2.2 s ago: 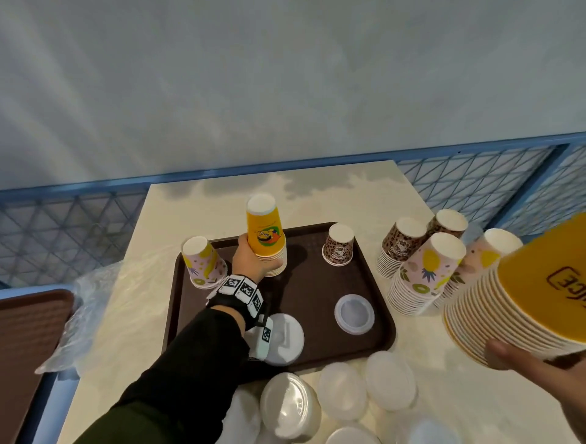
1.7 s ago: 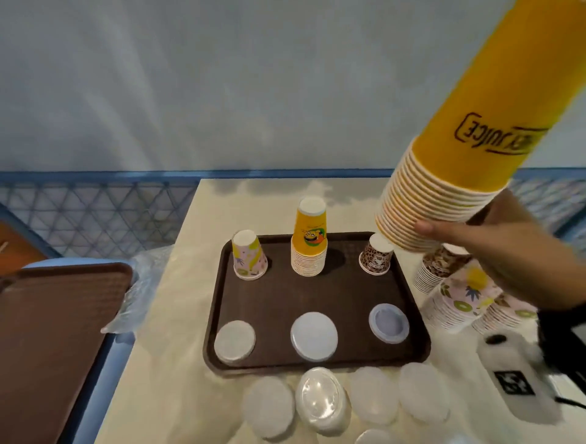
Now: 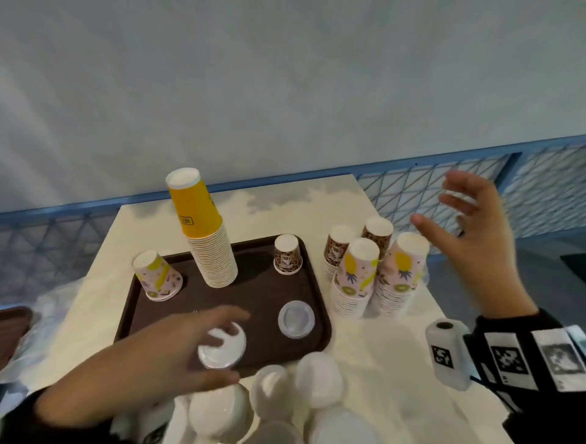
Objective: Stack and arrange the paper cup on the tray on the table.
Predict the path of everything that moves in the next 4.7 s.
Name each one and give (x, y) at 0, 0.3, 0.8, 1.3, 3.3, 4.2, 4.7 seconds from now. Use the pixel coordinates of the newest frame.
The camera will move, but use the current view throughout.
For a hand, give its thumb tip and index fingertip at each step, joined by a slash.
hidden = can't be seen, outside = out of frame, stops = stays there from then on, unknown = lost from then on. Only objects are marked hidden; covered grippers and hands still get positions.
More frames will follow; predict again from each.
stack of pink fruit-print cups: (355, 276) (355, 276) (350, 276) (338, 254) (159, 269) stops
stack of pink fruit-print cups: (400, 273) (399, 272) (389, 274) (396, 238) hidden (123, 211) (123, 211)

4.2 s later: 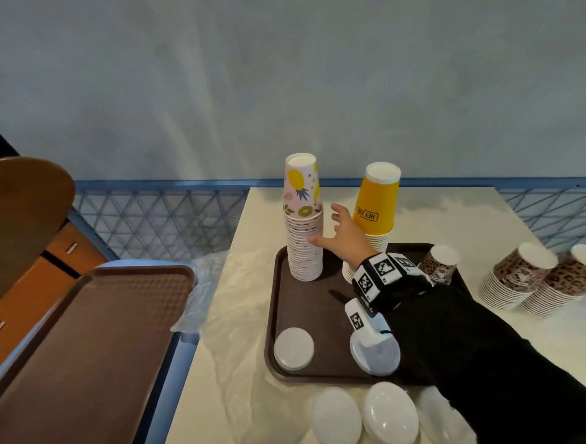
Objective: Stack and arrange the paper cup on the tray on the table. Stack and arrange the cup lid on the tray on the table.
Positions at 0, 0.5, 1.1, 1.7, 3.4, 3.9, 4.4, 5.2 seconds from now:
stack of leopard-print cups: (516, 276) (516, 276) (522, 275) (519, 270) (430, 265) stops
stack of leopard-print cups: (560, 279) (560, 279) (560, 279) (563, 275) hidden (455, 214) stops

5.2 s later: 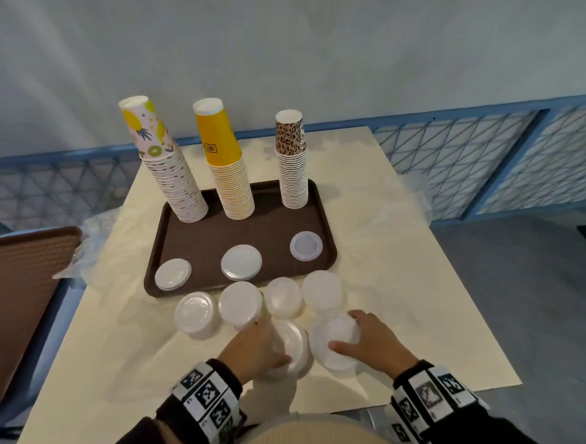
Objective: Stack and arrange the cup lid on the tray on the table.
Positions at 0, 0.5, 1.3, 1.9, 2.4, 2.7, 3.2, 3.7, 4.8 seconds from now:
stack of large white lids: (287, 348) (287, 359) (238, 248) (238, 258) stops
stack of large white lids: (334, 340) (339, 351) (370, 309) (326, 216) hidden hidden hidden (240, 220) (240, 220)
stack of small translucent lids: (283, 297) (283, 297) (283, 297) (283, 297) (283, 297) (283, 297) (283, 297) (283, 297) (293, 311)
stack of small translucent lids: (322, 290) (322, 290) (322, 290) (322, 290) (322, 290) (322, 290) (322, 290) (322, 290) (327, 301)
left hand: (295, 354)/(273, 319) (291, 364)/(275, 347) (236, 243)/(227, 241) (216, 236)/(207, 231) unknown
right hand: (326, 343)/(346, 312) (328, 358)/(345, 325) (324, 294)/(335, 273) (277, 180)/(279, 180) unknown

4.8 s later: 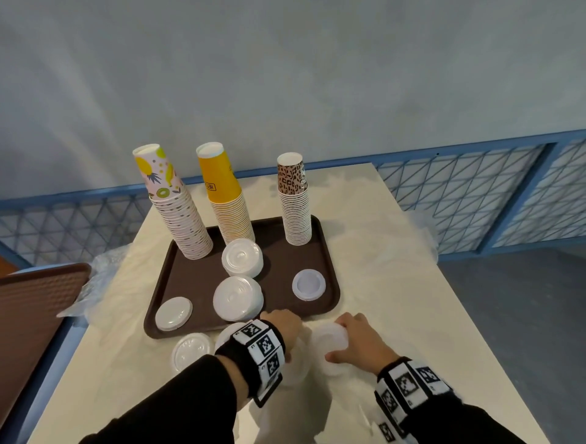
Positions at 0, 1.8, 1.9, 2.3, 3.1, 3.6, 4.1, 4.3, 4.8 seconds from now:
stack of small translucent lids: (293, 357) (312, 291) stops
stack of small translucent lids: (330, 346) hidden hidden hidden (304, 260) stops
stack of medium white lids: (191, 352) (191, 352) (191, 352) (191, 352) (193, 358) (204, 359) (204, 367) (201, 353) (191, 270)
stack of medium white lids: (229, 335) (229, 335) (229, 335) (229, 335) (234, 345) (239, 354) (238, 363) (241, 363) (272, 346)

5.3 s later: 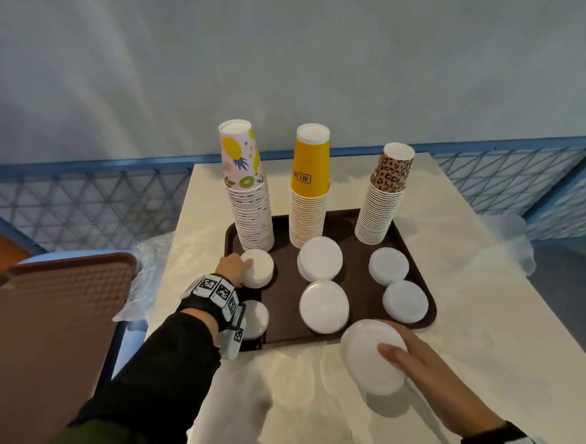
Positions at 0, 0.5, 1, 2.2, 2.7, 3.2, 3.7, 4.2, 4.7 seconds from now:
short stack of yellow paper cups: (306, 233) (306, 233) (306, 233) (306, 233) (308, 227) (308, 230) (306, 208) (239, 225) (219, 234)
tall stack of yellow paper cups: (310, 173) (310, 173) (310, 173) (310, 173) (307, 168) (289, 179) (290, 110) (197, 104) (201, 148)
stack of medium white lids: (374, 357) (259, 301) (253, 309) (255, 318) stops
left hand: (251, 259)/(240, 265) (234, 254)/(234, 270) (242, 298)/(239, 301) (297, 197)/(270, 179) (340, 177)/(306, 160) (318, 189)/(295, 168) (325, 181)/(301, 145) (253, 207)/(244, 168) (230, 218)/(213, 187)
right hand: (375, 347)/(365, 323) (257, 284)/(261, 284) (251, 293)/(259, 295) (319, 237)/(320, 220) (312, 228)/(322, 204) (307, 236)/(312, 209) (309, 199)/(301, 167) (241, 214)/(231, 181) (224, 184)/(248, 155)

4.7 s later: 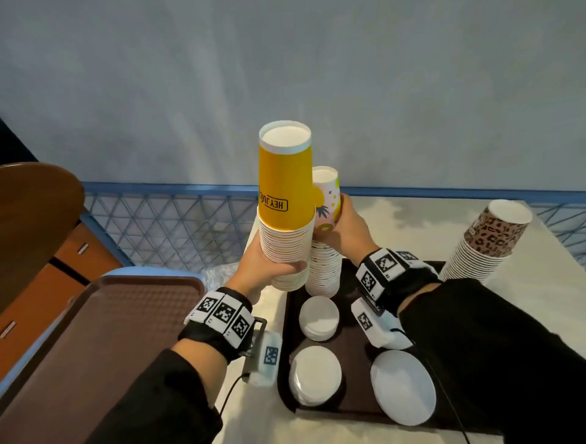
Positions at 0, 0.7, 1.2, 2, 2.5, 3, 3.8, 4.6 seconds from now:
short stack of yellow paper cups: (288, 276) (310, 282) stops
tall stack of yellow paper cups: (286, 192) (314, 216) (311, 222) stops
stack of pink fruit-print cups: (323, 277) (376, 276) stops
stack of pink fruit-print cups: (325, 206) (391, 207) stops
stack of large white lids: (403, 387) (403, 387) (403, 387) (410, 388) (421, 382) (278, 353) (305, 374) (315, 374)
stack of medium white lids: (315, 375) (315, 375) (315, 375) (315, 375) (315, 375) (317, 376) (377, 375) (397, 377)
left hand: (306, 267)/(291, 231) (333, 273)/(311, 245) (330, 280)/(301, 249) (402, 387)/(375, 352) (421, 367)/(390, 340) (276, 340)/(257, 322) (305, 355)/(289, 346) (309, 360)/(285, 346)
right hand: (302, 229)/(327, 199) (376, 234)/(390, 199) (382, 238)/(397, 199) (415, 382)/(419, 354) (426, 357)/(414, 350) (325, 350)/(334, 339) (364, 369)/(385, 348) (396, 367)/(409, 357)

